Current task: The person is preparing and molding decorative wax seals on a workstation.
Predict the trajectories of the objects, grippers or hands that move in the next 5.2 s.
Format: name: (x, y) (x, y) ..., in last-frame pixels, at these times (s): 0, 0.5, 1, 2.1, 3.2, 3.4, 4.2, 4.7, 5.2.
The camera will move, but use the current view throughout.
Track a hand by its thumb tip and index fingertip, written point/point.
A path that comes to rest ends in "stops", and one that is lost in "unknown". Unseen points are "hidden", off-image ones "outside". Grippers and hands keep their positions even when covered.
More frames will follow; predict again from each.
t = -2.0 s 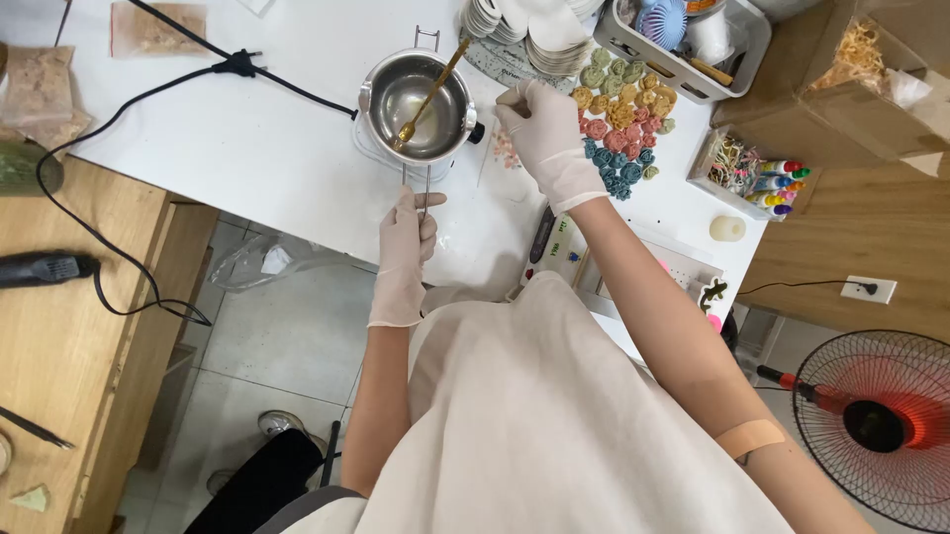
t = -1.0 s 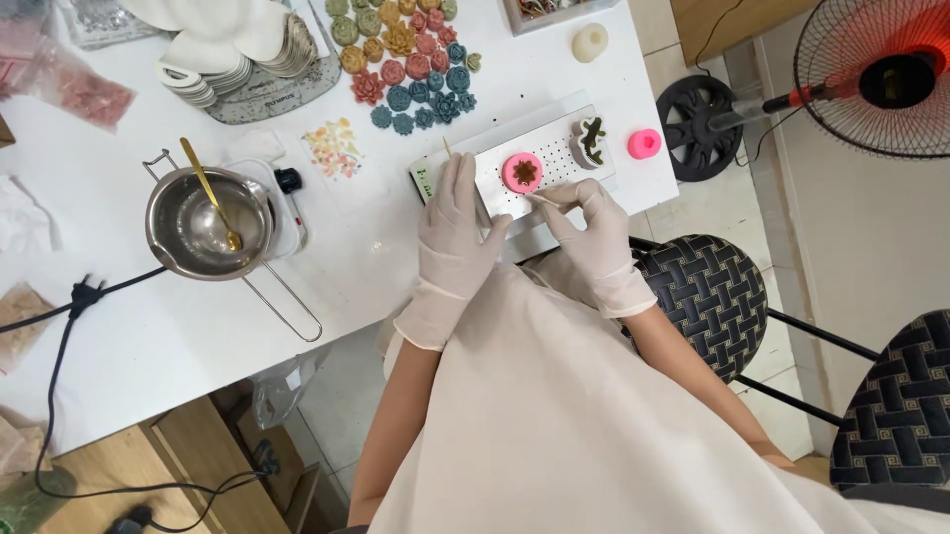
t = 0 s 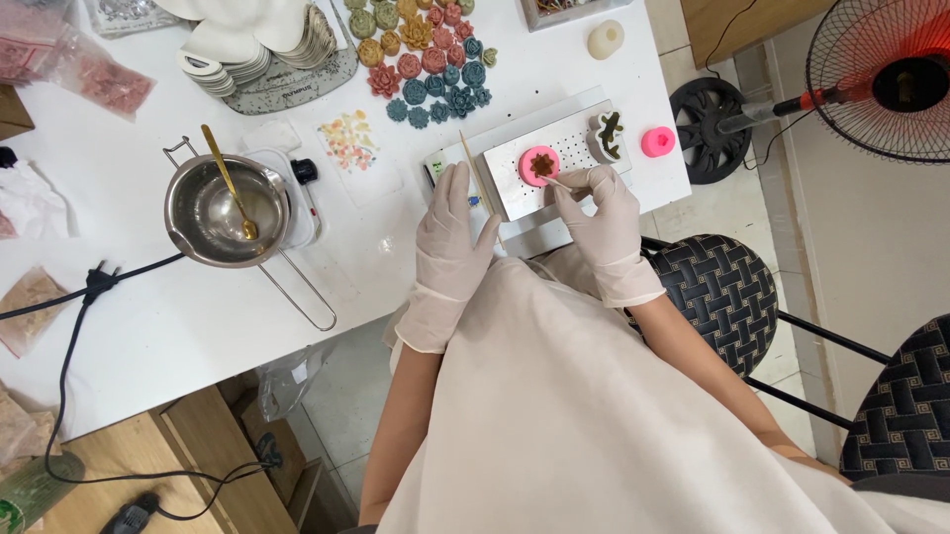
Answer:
small thin white wax piece: (554, 181) (568, 176) (383, 183) (267, 163) (542, 193) (586, 185) (570, 175) (568, 172) (565, 167)
left hand: (498, 219)/(458, 166) (473, 224)/(435, 171) (281, 296)/(224, 312) (264, 281)/(303, 265) (457, 186)/(422, 148) (544, 203)/(516, 135) stops
right hand: (554, 191)/(564, 185) (582, 177)/(579, 179) (395, 177)/(388, 180) (270, 152)/(277, 151) (551, 204)/(540, 192) (590, 194)/(588, 181) (576, 181)/(578, 168) stops

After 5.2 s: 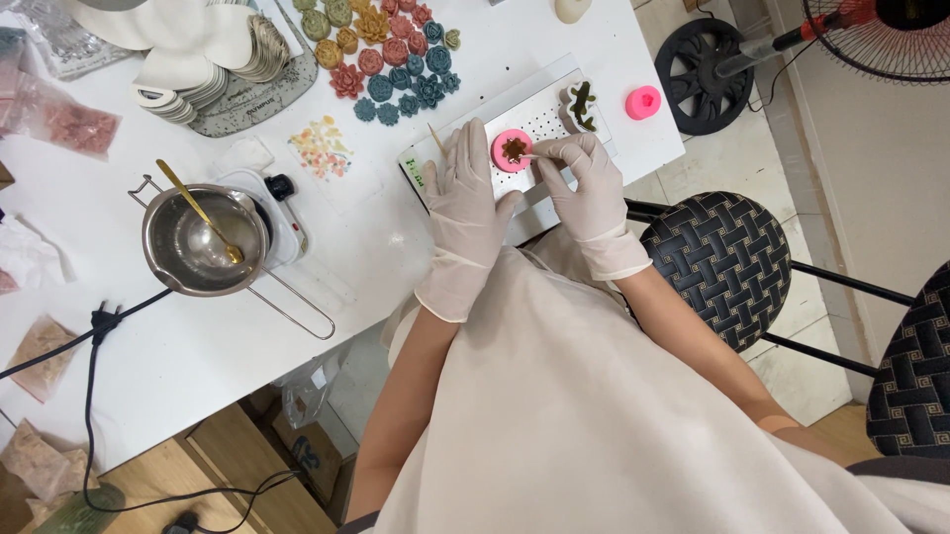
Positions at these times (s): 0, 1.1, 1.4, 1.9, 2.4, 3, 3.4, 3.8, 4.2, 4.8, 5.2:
steel melting pot with wire handle: (205, 240) (205, 240) (205, 240) (187, 242) (184, 239) (181, 239) (182, 240) (186, 222) (194, 239) stops
small thin white wax piece: (530, 156) (398, 160) (254, 186) (192, 225) (194, 219) (199, 212) (225, 175) (311, 150) (533, 134) (536, 157) (529, 156)
left hand: (518, 197)/(471, 122) (348, 243)/(270, 221) (234, 318)/(219, 312) (239, 319)/(271, 293) (237, 315)/(270, 290) (237, 313)/(272, 289) (238, 311)/(276, 287) (244, 298)/(286, 278) (191, 320)/(167, 317) (504, 211)/(460, 138) (495, 210)/(452, 137)
right hand: (539, 163)/(539, 151) (419, 155)/(401, 164) (263, 176)/(261, 172) (191, 213)/(182, 207) (195, 214)/(194, 208) (202, 206)/(197, 201) (226, 172)/(222, 162) (330, 154)/(314, 133) (546, 143)/(546, 127) (545, 162)/(543, 152) (539, 161)/(535, 148)

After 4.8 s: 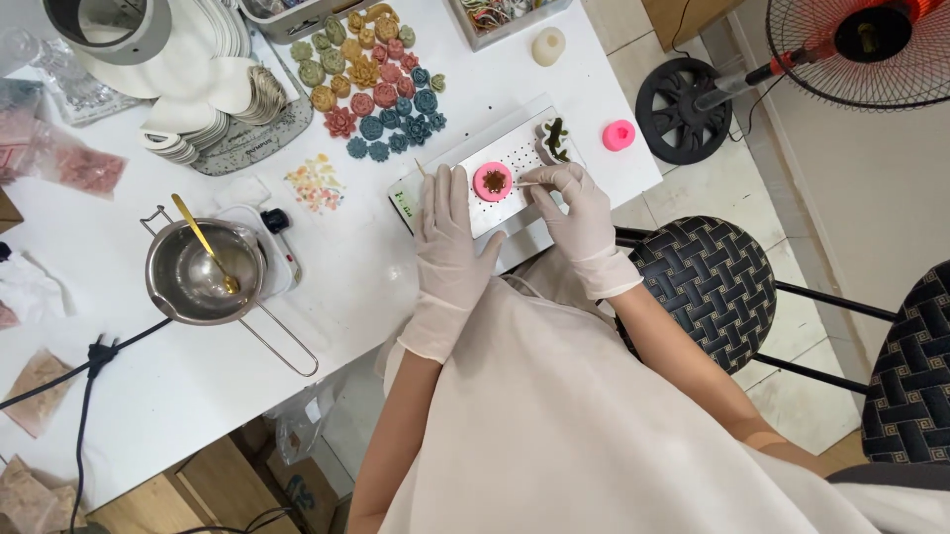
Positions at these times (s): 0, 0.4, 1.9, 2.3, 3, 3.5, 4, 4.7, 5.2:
steel melting pot with wire handle: (205, 271) (205, 271) (205, 271) (205, 271) (205, 271) (204, 292) (207, 283) (201, 272) (201, 272)
small thin white wax piece: (525, 184) (519, 183) (508, 168) (474, 163) (241, 241) (237, 260) (266, 213) (545, 139) (523, 169)
left hand: (499, 235)/(454, 170) (490, 234)/(446, 169) (482, 231)/(432, 174) (415, 248)/(358, 209) (250, 356)/(281, 328) (250, 360)/(272, 331) (254, 348)/(278, 323) (326, 242)/(275, 220) (470, 236)/(448, 199)
right hand: (534, 188)/(531, 179) (528, 187)/(524, 175) (520, 173)/(520, 164) (490, 166)/(484, 156) (247, 229)/(247, 227) (238, 250)/(240, 245) (270, 213)/(268, 206) (562, 142)/(558, 128) (534, 174)/(536, 162)

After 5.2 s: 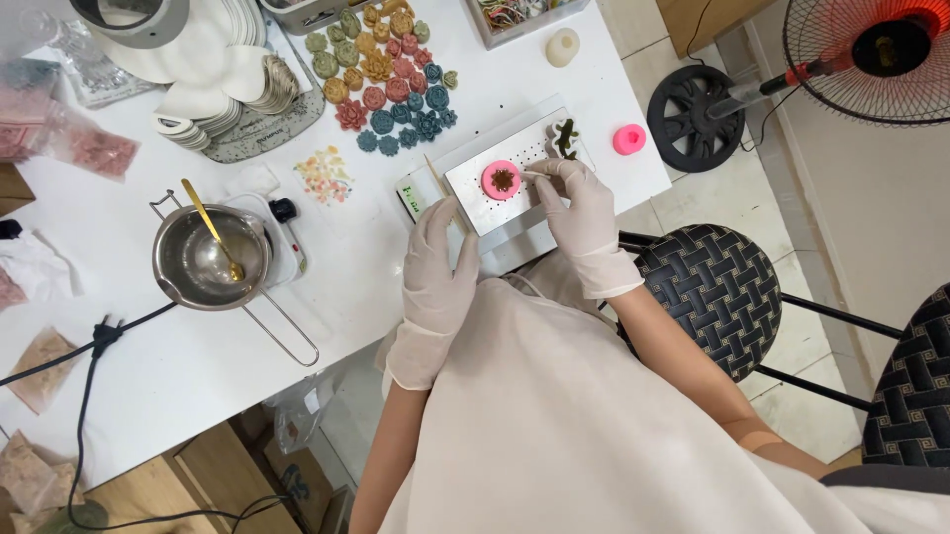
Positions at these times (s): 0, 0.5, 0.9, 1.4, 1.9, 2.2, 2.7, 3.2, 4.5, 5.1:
left hand: (472, 239)/(451, 201) (453, 248)/(430, 214) (454, 247)/(431, 214) (451, 248)/(429, 213) stops

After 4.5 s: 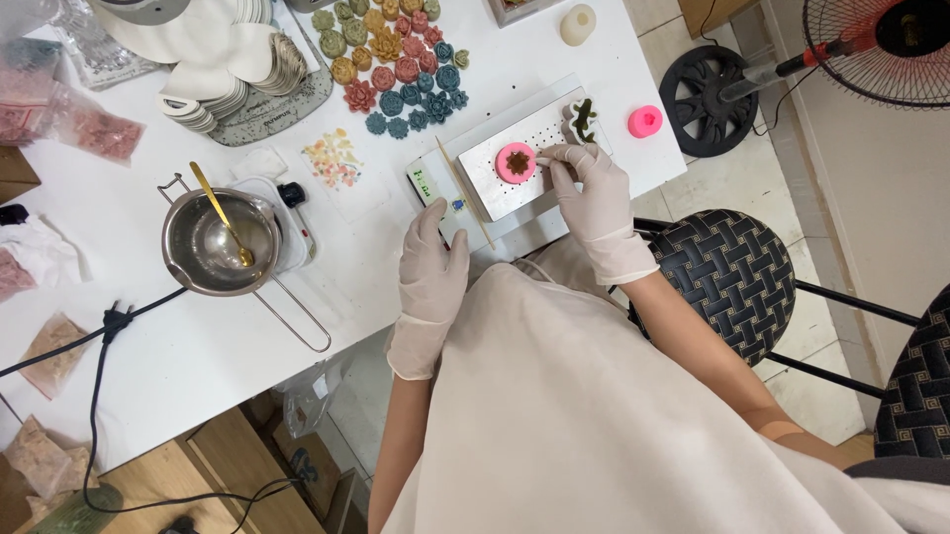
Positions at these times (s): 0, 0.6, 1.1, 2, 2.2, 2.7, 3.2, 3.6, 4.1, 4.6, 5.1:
steel melting pot with wire handle: (221, 242) (221, 242) (221, 242) (221, 242) (215, 254) (220, 257) (220, 253) (227, 241) (224, 233) (239, 222) (235, 236)
small thin white wax piece: (542, 160) (540, 161) (550, 146) (279, 212) (258, 217) (257, 211) (264, 211) (299, 178) (338, 184) (360, 252) (327, 203)
left hand: (459, 235)/(439, 202) (459, 236)/(439, 201) (454, 233)/(432, 199) (268, 309)/(298, 287) (267, 312)/(301, 286) (272, 312)/(306, 291) (270, 310)/(304, 288) (273, 296)/(307, 276) (274, 292)/(312, 272) (283, 284)/(321, 262) (281, 296)/(322, 273)
right hand: (555, 164)/(550, 155) (549, 166)/(545, 155) (565, 148)/(557, 137) (285, 207)/(284, 205) (264, 208)/(263, 203) (262, 209)/(260, 203) (279, 212)/(269, 209) (320, 179)/(317, 166) (357, 189)/(350, 176) (375, 243)/(365, 235) (342, 201)/(329, 185)

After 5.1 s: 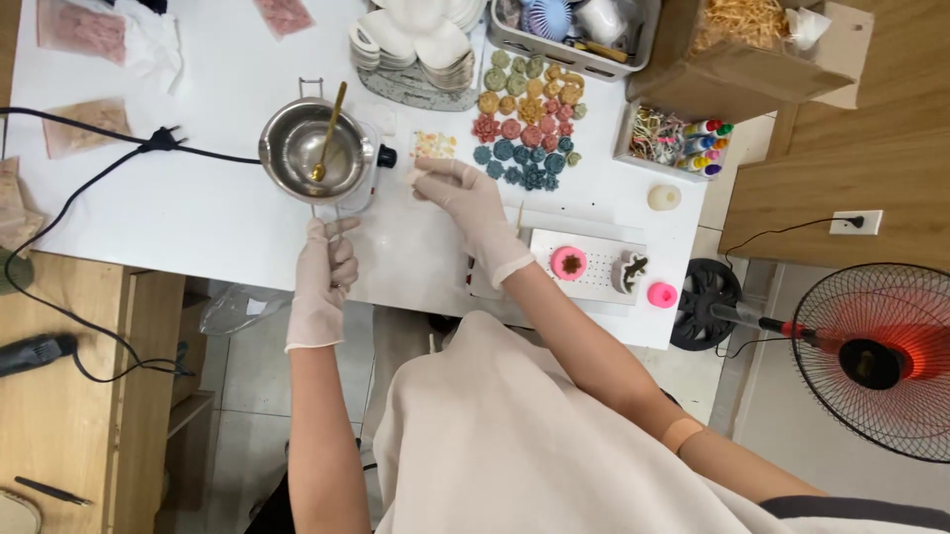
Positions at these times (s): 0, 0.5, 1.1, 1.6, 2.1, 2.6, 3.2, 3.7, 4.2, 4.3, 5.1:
steel melting pot with wire handle: (316, 150) (333, 133) (325, 137) (319, 137) (331, 138) (335, 139) (338, 140) (333, 140) (329, 138) (331, 139) (338, 141)
small thin white wax piece: (408, 178) (381, 126) (347, 124) (353, 131) (343, 128) (366, 124) (352, 139) (353, 136) (343, 143) (341, 144) (363, 162)
left hand: (313, 220)/(357, 225) (328, 207)/(363, 216) (323, 206)/(359, 217) (316, 204)/(348, 218) (326, 205)/(358, 221) (328, 206)/(360, 220) (335, 208)/(369, 222) (330, 206)/(365, 220) (325, 205)/(360, 221) (326, 205)/(361, 221) (335, 208)/(368, 223)
right hand: (421, 185)/(418, 166) (385, 126)/(390, 118) (355, 125)/(349, 111) (356, 136)/(364, 133) (349, 124)/(354, 127) (375, 126)/(377, 118) (363, 139)/(365, 133) (356, 137)/(362, 134) (355, 140)/(361, 135) (346, 134)/(350, 129) (375, 155)/(380, 149)

